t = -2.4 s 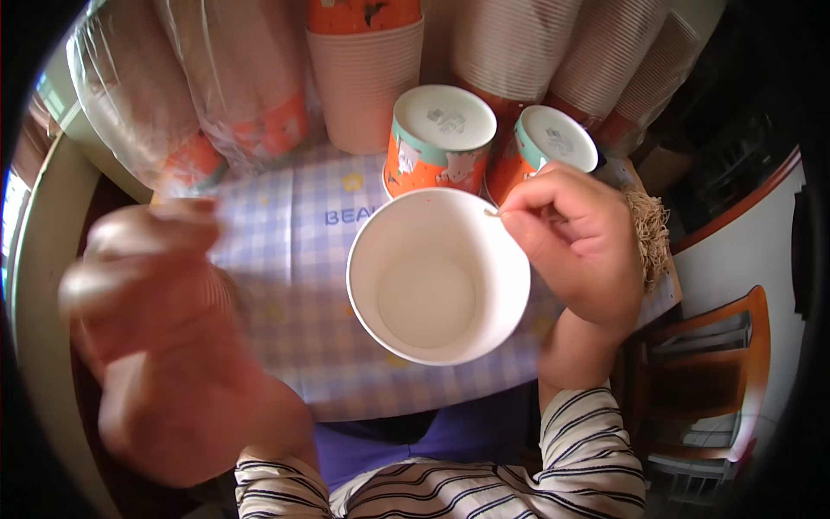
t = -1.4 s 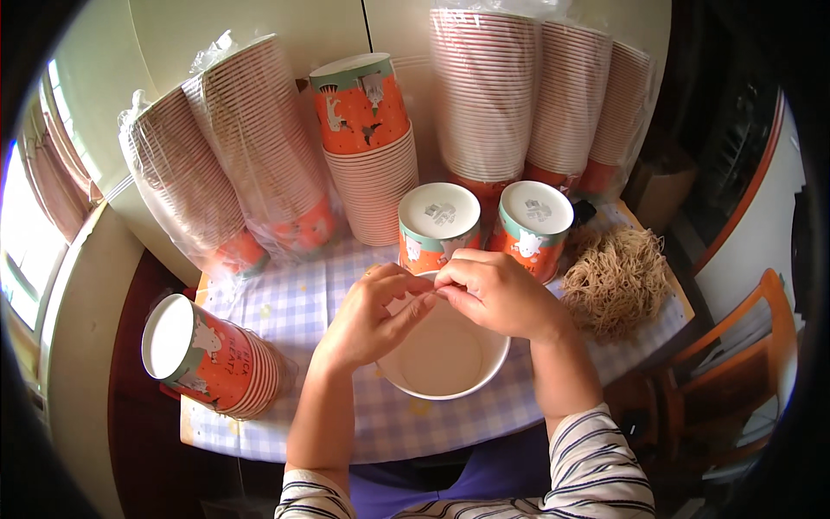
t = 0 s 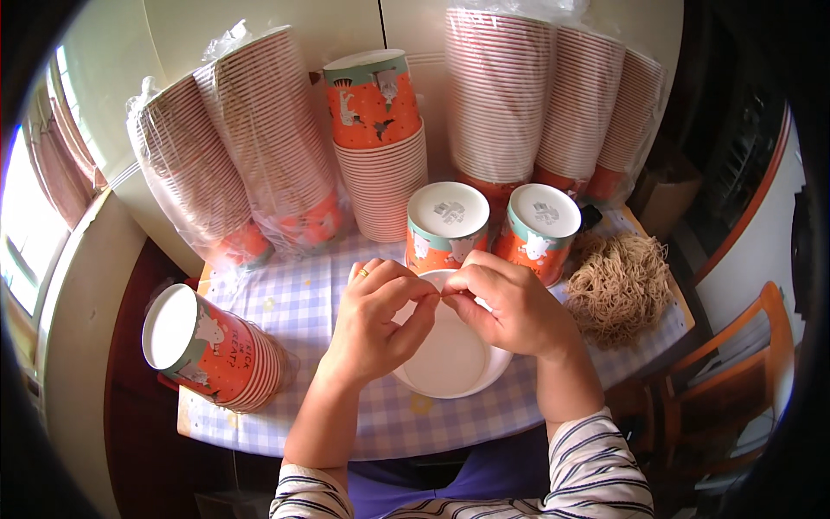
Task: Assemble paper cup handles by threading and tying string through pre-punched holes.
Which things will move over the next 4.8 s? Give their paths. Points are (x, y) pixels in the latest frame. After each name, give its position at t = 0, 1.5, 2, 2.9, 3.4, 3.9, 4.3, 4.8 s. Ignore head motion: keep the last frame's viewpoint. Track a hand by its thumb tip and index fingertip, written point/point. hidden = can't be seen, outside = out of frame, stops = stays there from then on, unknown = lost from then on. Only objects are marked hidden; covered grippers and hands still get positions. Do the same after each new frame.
open orange Halloween paper cup: (450, 336) (446, 314) (449, 314) (449, 313) (449, 312) (442, 320) (454, 318) (455, 290)
piece of tan twine: (441, 295) (424, 278) (400, 279) (397, 285) (393, 285) (401, 305) (400, 364) (400, 346)
left hand: (429, 300)/(428, 297) (376, 305)/(387, 283) (373, 285)/(382, 276) (380, 287)/(390, 279) (386, 291)/(390, 279) (364, 308)/(370, 313) (361, 346)/(368, 351) (377, 349)/(387, 352)
right hand: (451, 298)/(453, 288) (432, 279)/(437, 278) (406, 282)/(414, 286) (404, 282)/(410, 282) (401, 284)/(407, 288) (417, 317)/(410, 311) (403, 405)/(402, 398) (389, 376)/(383, 369)

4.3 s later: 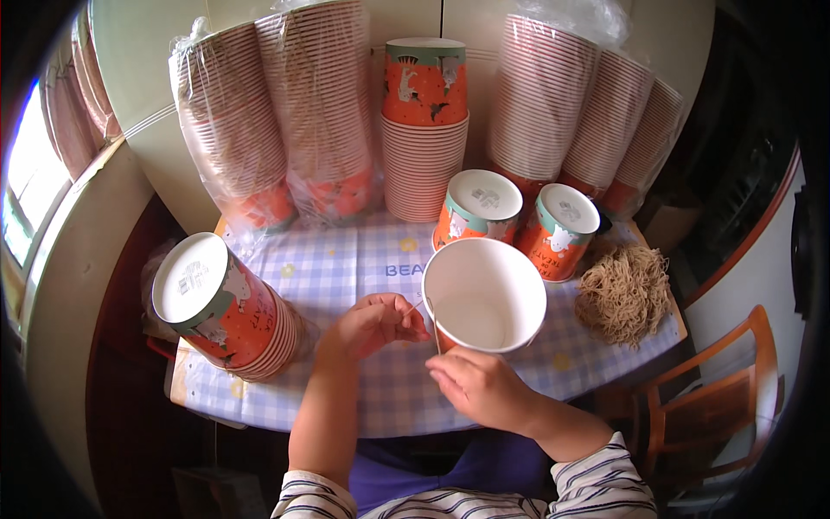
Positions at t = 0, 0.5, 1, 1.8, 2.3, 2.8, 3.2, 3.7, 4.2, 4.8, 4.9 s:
open orange Halloween paper cup: (482, 297) (483, 272) (494, 268) (484, 271) (481, 271) (477, 269) (469, 265) stops
piece of tan twine: (436, 335) (431, 319) (447, 322) (464, 327) (463, 325) (460, 325) (458, 322) (458, 322) (464, 320) stops
left hand: (394, 316)/(402, 320) (409, 320)/(419, 324) (435, 334)/(437, 333) (453, 341)/(464, 317) (453, 338)/(461, 323) (460, 336)/(457, 328) (454, 332)/(456, 333) (454, 332)/(456, 334) (461, 333)/(461, 335) stops
right hand: (437, 376)/(437, 369) (417, 349)/(410, 343) (441, 339)/(447, 337) (463, 350)/(466, 347) (461, 350)/(466, 346) (472, 331)/(477, 327) (468, 327)/(469, 321) (466, 327)/(464, 320) (469, 328)/(466, 324) stops

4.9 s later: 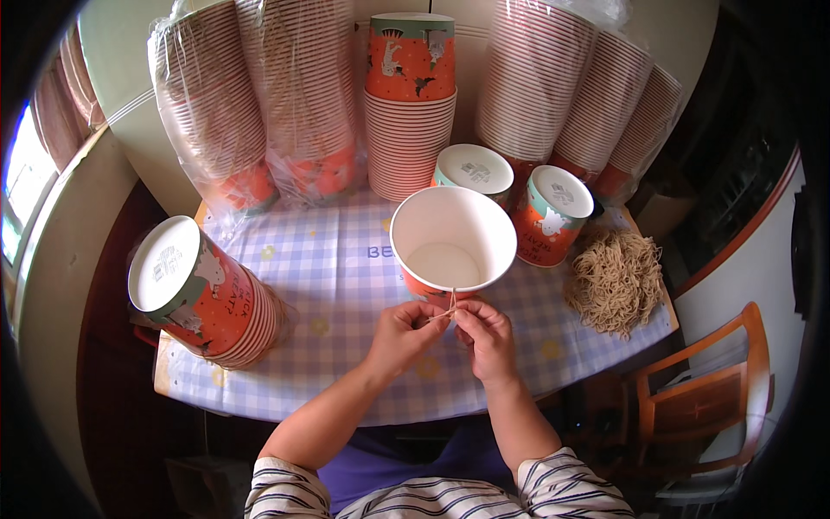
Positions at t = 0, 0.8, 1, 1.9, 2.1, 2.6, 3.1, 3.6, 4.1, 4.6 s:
left hand: (446, 318)/(445, 316) (443, 325)/(445, 311) (441, 324)/(443, 309) (441, 316)/(437, 297) (445, 322)/(442, 303) (431, 313)/(429, 310) (431, 312)/(427, 308) (434, 320)/(437, 304) (434, 314)/(432, 311) (428, 313)/(432, 308)

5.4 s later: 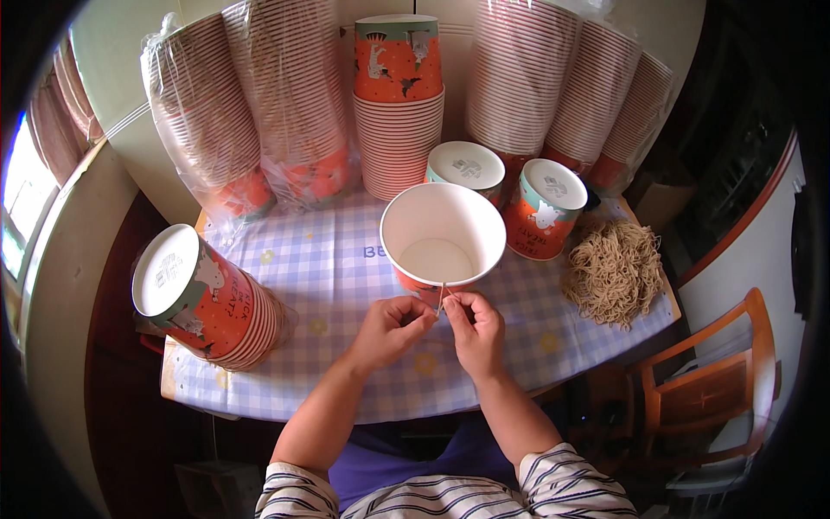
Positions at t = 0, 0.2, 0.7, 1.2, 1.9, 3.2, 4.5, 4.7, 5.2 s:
open orange Halloween paper cup: (442, 241) (442, 241) (443, 242) (444, 241) (446, 243) (446, 242) (469, 255) (481, 263) (485, 273)
piece of tan twine: (441, 300) (436, 300) (437, 299) (438, 298) (438, 318) (439, 320) (450, 323) (451, 320) (430, 348)
left hand: (431, 317)/(432, 320) (427, 319)/(428, 324) (426, 321)/(425, 326) (428, 330)/(425, 334) (422, 356)/(421, 355) (426, 363)/(423, 360) (400, 366)/(405, 363) (373, 342)/(378, 344) (406, 348)/(413, 357)
right hand: (447, 300)/(448, 299) (442, 305)/(439, 304) (431, 314)/(433, 310) (433, 309)/(433, 308) (444, 293)/(442, 294) (445, 291)/(444, 294) (515, 291)/(509, 284) (544, 279)/(541, 279) (442, 372)/(434, 330)

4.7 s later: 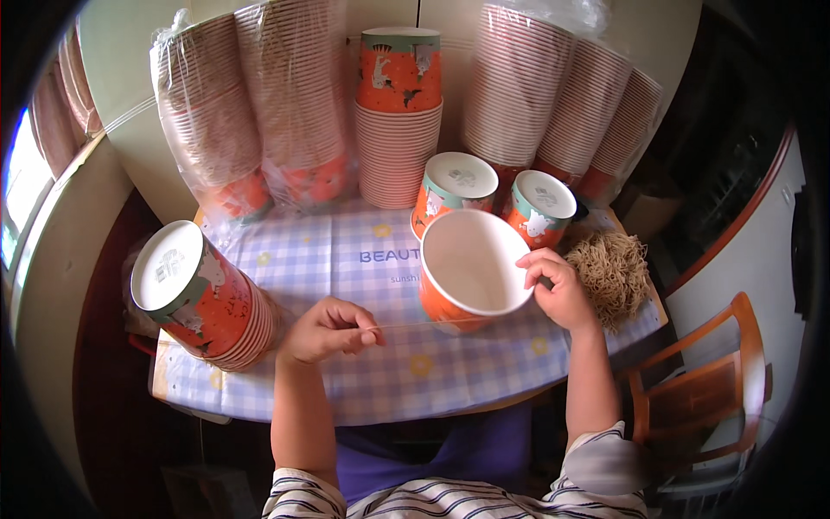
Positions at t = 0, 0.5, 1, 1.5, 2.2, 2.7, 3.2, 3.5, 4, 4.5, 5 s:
open orange Halloween paper cup: (475, 269) (480, 276) (480, 276) (480, 276) (480, 276) (480, 276) (480, 276) (480, 276) (479, 277) (457, 303) (452, 312)
piece of tan twine: (447, 320) (426, 348) (419, 347) (443, 350) (424, 358) (430, 358) (434, 362) (450, 363) (509, 233) (512, 332) (504, 353)
left hand: (372, 341)/(377, 344) (403, 349)/(409, 358) (414, 331)/(428, 356) (418, 355)/(425, 363) (421, 367)/(420, 372) (424, 362)/(428, 365) (425, 363)/(428, 364) (441, 366)/(443, 363) (438, 275)/(412, 236) (397, 269)/(399, 259) (401, 277)/(406, 272)
right hand: (536, 283)/(532, 283) (441, 370)/(434, 328) (432, 350)/(434, 342) (462, 346)/(464, 342) (428, 372)/(427, 356) (437, 365)/(437, 357) (442, 367)/(442, 358) (459, 369)/(460, 360) (512, 244)/(515, 237) (499, 267)/(503, 266) (503, 273)/(511, 275)

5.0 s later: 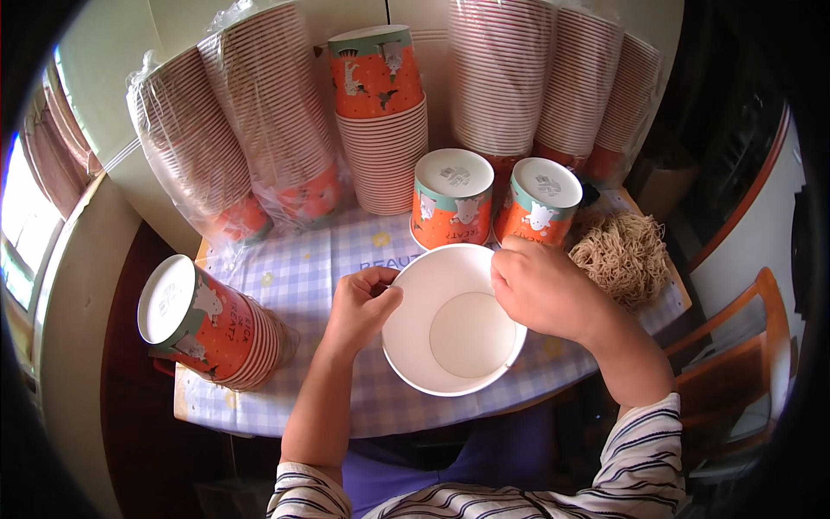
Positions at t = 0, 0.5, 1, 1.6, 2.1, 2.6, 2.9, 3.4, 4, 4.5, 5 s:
open orange Halloween paper cup: (454, 319) (450, 325) (449, 328) (467, 311) (453, 300) (453, 300) (453, 300) (454, 301) (476, 296) (472, 298) (472, 303)
piece of tan twine: (506, 363) (501, 369) (499, 374) (531, 313) (498, 267) (492, 267) (492, 266) (488, 267) (422, 350) (414, 323) (423, 329)
left hand: (396, 289)/(402, 282) (395, 285)/(395, 289) (396, 295)/(393, 292) (382, 274)/(393, 298) (381, 303)/(385, 302) (379, 303)/(383, 298) (379, 305)/(384, 299) (381, 312)/(381, 303) (380, 362)/(385, 362) (396, 318)/(407, 321) (423, 343)/(433, 338)
right hand: (500, 277)/(509, 279) (491, 282)/(502, 284) (486, 288)/(498, 288) (486, 264)/(489, 262) (415, 296)/(418, 299) (403, 292)/(406, 293) (402, 291)/(403, 291) (397, 297)/(397, 295) (493, 362)/(482, 345) (446, 330)/(430, 326) (415, 320)/(408, 312)

